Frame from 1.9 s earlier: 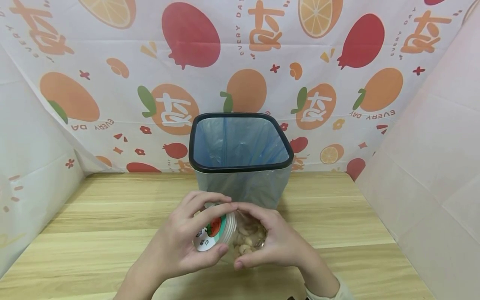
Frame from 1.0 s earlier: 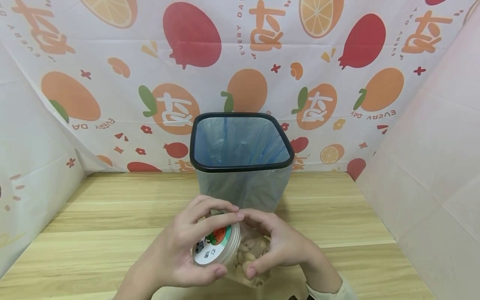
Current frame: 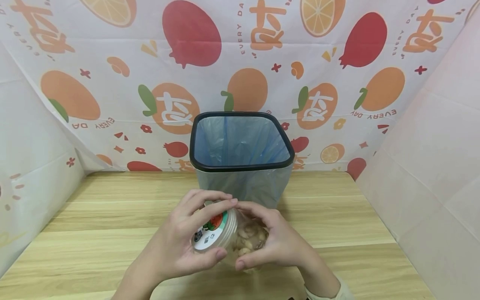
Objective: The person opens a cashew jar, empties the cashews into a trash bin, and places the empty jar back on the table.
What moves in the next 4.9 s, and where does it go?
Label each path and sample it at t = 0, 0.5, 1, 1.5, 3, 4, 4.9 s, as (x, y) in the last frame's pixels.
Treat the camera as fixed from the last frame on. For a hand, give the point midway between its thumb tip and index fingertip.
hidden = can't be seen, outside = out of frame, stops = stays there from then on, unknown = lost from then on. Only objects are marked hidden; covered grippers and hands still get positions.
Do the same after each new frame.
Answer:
clear plastic jar: (242, 236) (244, 252) (242, 236) (242, 241) (243, 246) (242, 237) (238, 231)
round jar lid with printed label: (213, 228) (213, 242) (211, 229) (211, 231) (212, 239) (210, 231) (203, 225)
cashews: (251, 238) (251, 260) (249, 239) (250, 246) (249, 250) (249, 241) (248, 237)
left hand: (221, 228) (222, 242) (220, 227) (220, 232) (224, 246) (221, 231) (214, 220)

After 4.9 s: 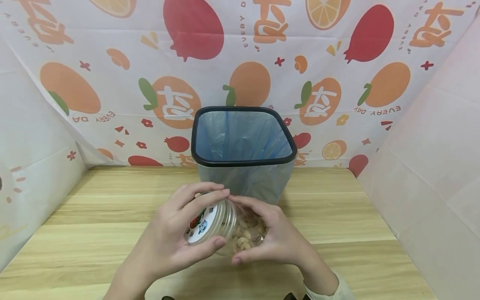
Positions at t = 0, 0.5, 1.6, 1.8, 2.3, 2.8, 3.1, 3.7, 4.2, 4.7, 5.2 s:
clear plastic jar: (239, 227) (243, 224) (246, 216) (246, 215) (247, 215) stops
round jar lid with printed label: (205, 222) (196, 225) (163, 231) (157, 229) (146, 225) (143, 223) (143, 224) (142, 226) (144, 229) (146, 231) (142, 232)
cashews: (250, 233) (255, 233) (262, 226) (263, 225) (264, 225) stops
left hand: (216, 217) (208, 219) (171, 229) (165, 227) (153, 221) (148, 220) (147, 222) (146, 225) (146, 228) (145, 231) (149, 224)
right hand: (218, 230) (224, 226) (236, 217) (237, 217) (238, 216) stops

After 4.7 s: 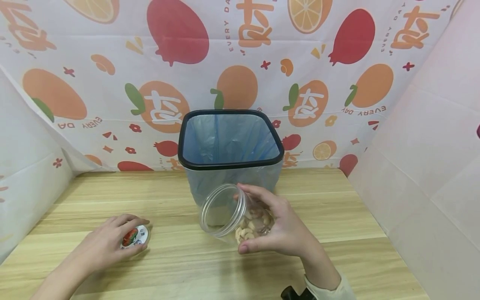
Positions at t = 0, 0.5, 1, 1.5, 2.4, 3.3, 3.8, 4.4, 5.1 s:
clear plastic jar: (236, 217) (238, 216) (237, 217) (236, 218) (260, 196) (275, 145) (276, 130) (268, 125) (265, 124)
cashews: (253, 227) (254, 227) (253, 228) (253, 228) (270, 213) (288, 163) (292, 149) (284, 134) (276, 127)
left hand: (134, 237) (138, 230) (150, 193) (182, 178) (192, 170) stops
right hand: (227, 218) (227, 217) (226, 218) (225, 219) (250, 197) (266, 143) (266, 128) (254, 123) (247, 123)

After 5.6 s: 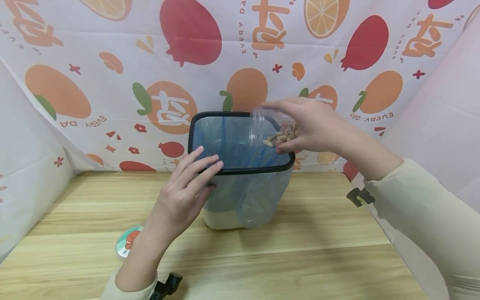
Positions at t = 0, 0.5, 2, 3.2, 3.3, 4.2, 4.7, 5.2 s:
clear plastic jar: (276, 128) (274, 129) (268, 125) (262, 123) (262, 124) (263, 123) (278, 124) (296, 121)
cashews: (283, 136) (280, 135) (272, 134) (264, 133) (262, 134) (264, 137) hidden hidden
right hand: (256, 129) (255, 128) (251, 128) (249, 121) (249, 122) (250, 122) (262, 122) (284, 116)

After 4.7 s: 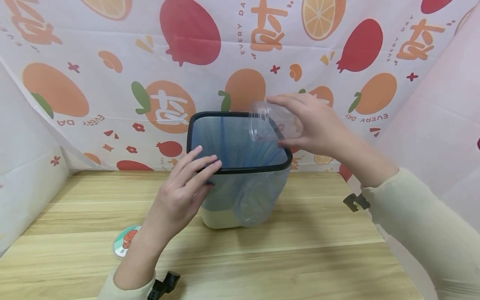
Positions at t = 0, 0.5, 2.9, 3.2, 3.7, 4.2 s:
clear plastic jar: (275, 124) (293, 121) (308, 179) (304, 185) (302, 193) (302, 194)
right hand: (260, 122) (281, 116) (301, 174) (296, 181) (292, 187) (294, 188)

